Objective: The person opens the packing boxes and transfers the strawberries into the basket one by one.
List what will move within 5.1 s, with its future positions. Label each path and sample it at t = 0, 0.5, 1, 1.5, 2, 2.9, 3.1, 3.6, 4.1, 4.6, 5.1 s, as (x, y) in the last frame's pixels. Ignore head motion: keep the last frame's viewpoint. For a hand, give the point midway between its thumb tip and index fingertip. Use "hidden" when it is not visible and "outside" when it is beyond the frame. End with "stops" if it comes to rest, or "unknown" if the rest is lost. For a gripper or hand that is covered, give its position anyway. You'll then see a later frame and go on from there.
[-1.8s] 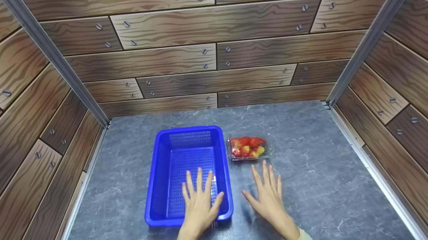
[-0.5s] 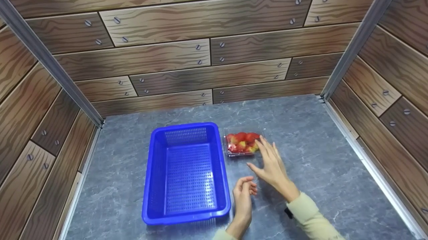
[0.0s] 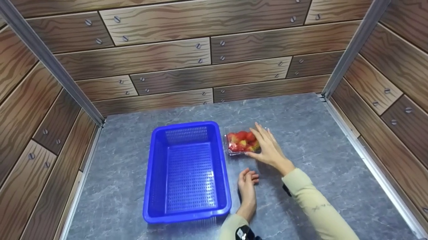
left hand: (255, 173) (254, 162) (254, 155) (254, 154) (253, 158) stops

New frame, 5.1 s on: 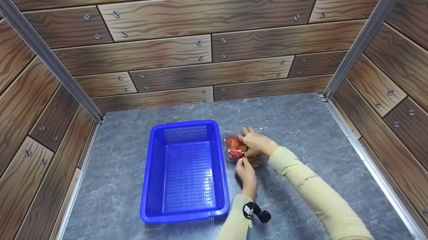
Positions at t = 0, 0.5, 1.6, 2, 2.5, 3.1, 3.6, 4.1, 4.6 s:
clear plastic clamshell strawberry box: (242, 148) (243, 149) (243, 151) (243, 152) (244, 154) stops
left hand: (253, 159) (253, 161) (253, 163) (253, 164) (253, 167) (254, 168) (256, 168) (256, 177) (270, 198)
right hand: (247, 147) (247, 145) (256, 120) (263, 125) (266, 131) (265, 137) (271, 138) (276, 142) (282, 137)

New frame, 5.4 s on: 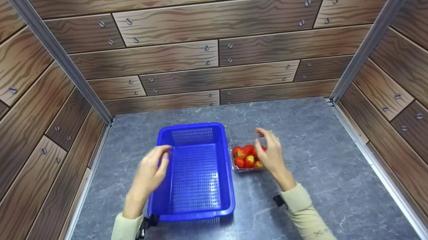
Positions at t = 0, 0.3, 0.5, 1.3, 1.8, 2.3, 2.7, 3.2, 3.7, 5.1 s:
small round red strawberry: (239, 163) (239, 163) (239, 163) (239, 160) (240, 160) (241, 154) (236, 145) (212, 138) (188, 140) (183, 160)
left hand: (178, 154) (162, 158) (161, 166) (164, 175) stops
right hand: (261, 138) (254, 143) (249, 153) (243, 161) (245, 161) (246, 155) (241, 147) (218, 140) (196, 143) (191, 162)

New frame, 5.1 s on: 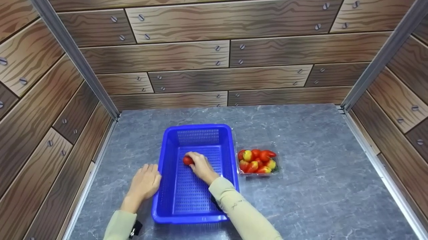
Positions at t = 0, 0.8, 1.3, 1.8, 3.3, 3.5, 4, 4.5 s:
right hand: (195, 162) (195, 163) (196, 158) (202, 143) (256, 154) (256, 157) stops

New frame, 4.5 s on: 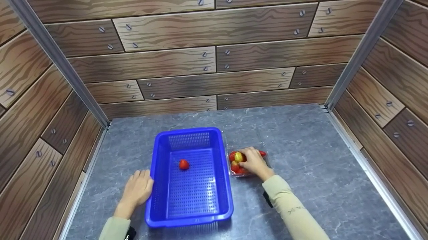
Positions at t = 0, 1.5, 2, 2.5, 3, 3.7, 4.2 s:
red strawberry with a yellow end: (240, 157) (224, 144) (210, 143) (197, 140) (194, 152) (195, 166) (191, 167)
right hand: (244, 160) (228, 147) (215, 146) (201, 145) (200, 156) (203, 170) (199, 171)

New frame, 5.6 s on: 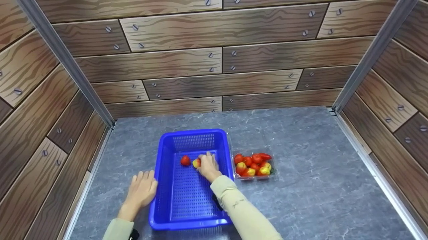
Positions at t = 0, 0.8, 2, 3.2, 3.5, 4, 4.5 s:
right hand: (205, 166) (209, 168) (219, 145) (262, 157) (262, 159) (268, 162) (261, 160)

